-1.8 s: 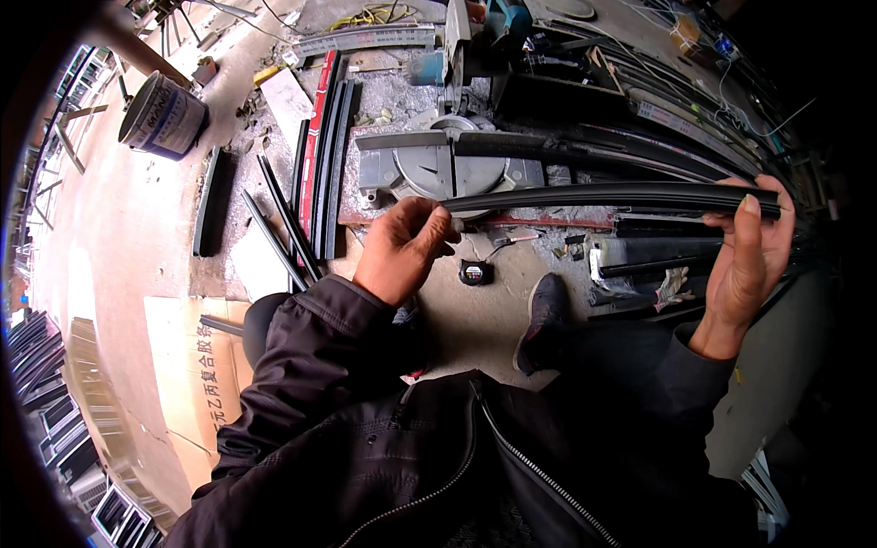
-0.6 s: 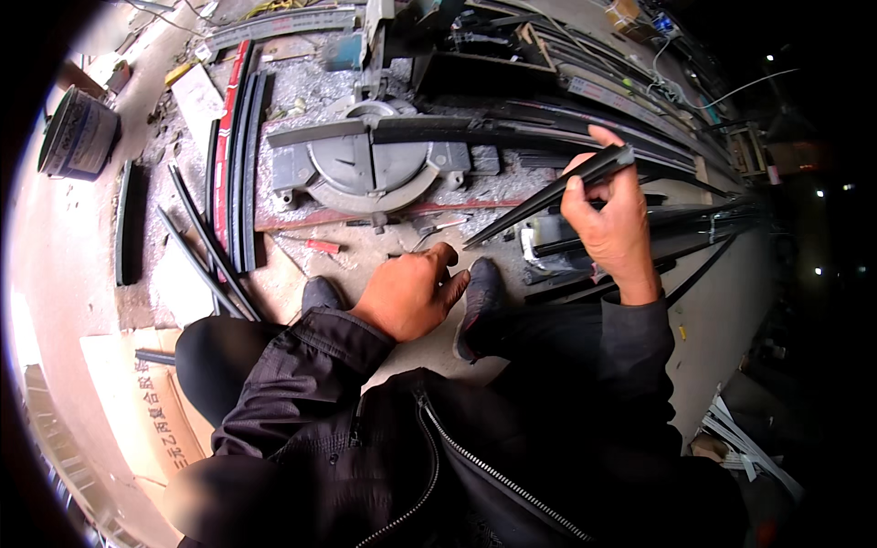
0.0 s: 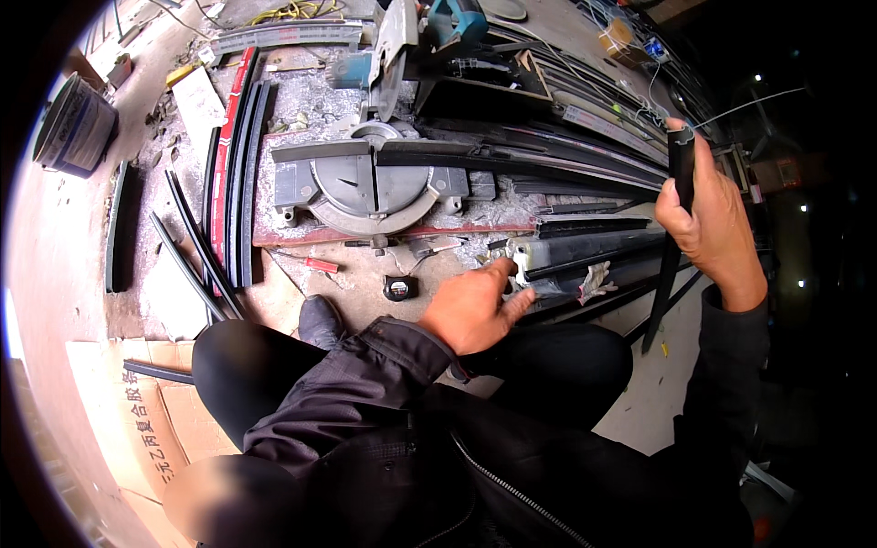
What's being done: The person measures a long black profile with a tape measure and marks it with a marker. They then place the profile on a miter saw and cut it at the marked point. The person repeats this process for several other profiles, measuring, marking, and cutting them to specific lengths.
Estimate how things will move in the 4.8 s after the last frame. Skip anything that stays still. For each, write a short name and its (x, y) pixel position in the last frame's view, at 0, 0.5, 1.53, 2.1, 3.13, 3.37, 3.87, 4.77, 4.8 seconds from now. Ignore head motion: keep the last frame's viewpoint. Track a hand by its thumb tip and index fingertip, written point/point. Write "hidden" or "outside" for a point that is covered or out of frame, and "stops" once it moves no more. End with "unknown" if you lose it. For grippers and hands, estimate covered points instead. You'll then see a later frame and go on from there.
long black profile: (674, 240) (554, 258) (469, 247) (450, 220) (432, 203) stops
teal and silver miter saw head: (415, 41) (415, 41) (415, 41) (400, 54) (403, 45) (404, 45) stops
left hand: (530, 298)/(507, 276) (572, 317)/(559, 322) (488, 247)/(501, 276) (464, 212)/(478, 243) (444, 191)/(459, 222) stops
right hand: (671, 187)/(675, 128) (532, 196)/(526, 192) (527, 47)/(519, 64) outside/(449, 8) outside outside stops

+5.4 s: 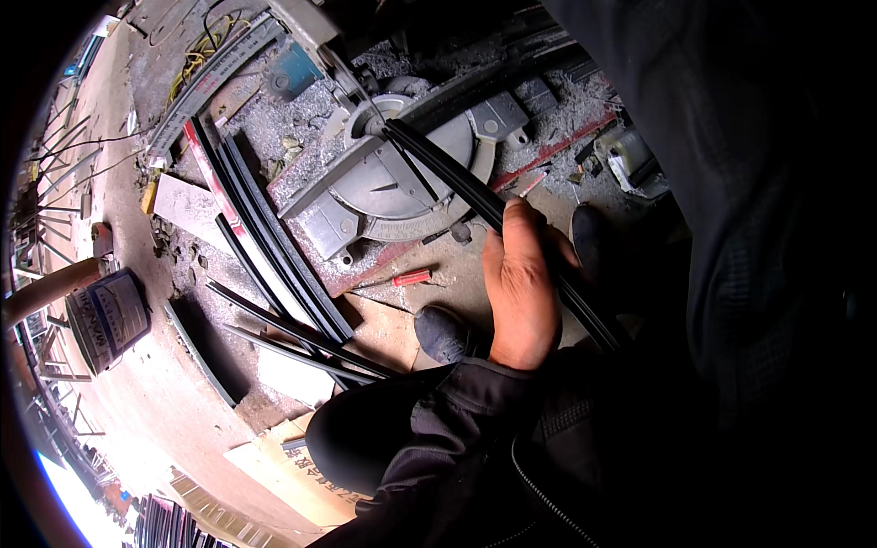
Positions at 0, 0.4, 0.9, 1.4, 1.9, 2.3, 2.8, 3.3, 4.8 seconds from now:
teal and silver miter saw head: (317, 27) (317, 28) (318, 27) (315, 28) (319, 29) (319, 31) (318, 32) (322, 34) (332, 45)
left hand: (511, 199)/(548, 223) (511, 200)/(549, 223) (515, 199)/(549, 223) (512, 199)/(546, 223) (510, 198)/(553, 233) (509, 196)/(554, 241) (503, 195)/(545, 238) (510, 196)/(554, 241) (516, 196)/(550, 234)

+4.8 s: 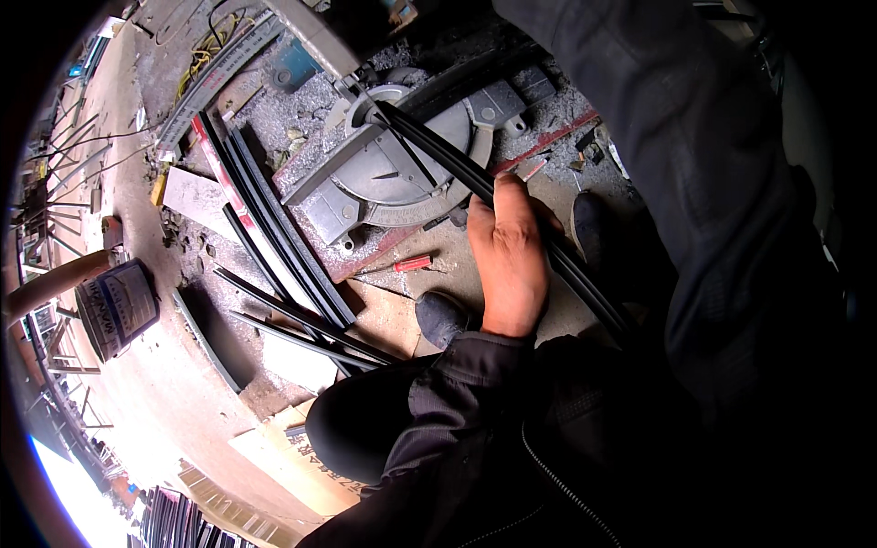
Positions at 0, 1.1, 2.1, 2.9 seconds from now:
long black profile: (507, 201) (563, 212) (458, 303) (373, 291)
teal and silver miter saw head: (326, 38) (325, 29) (324, 4) (324, 4)
left hand: (501, 173)/(538, 211) (598, 217)/(595, 235) (509, 311)/(534, 304) (262, 438)/(267, 425)
right hand: outside outside (595, 195)/(546, 155) (496, 316)/(507, 298)

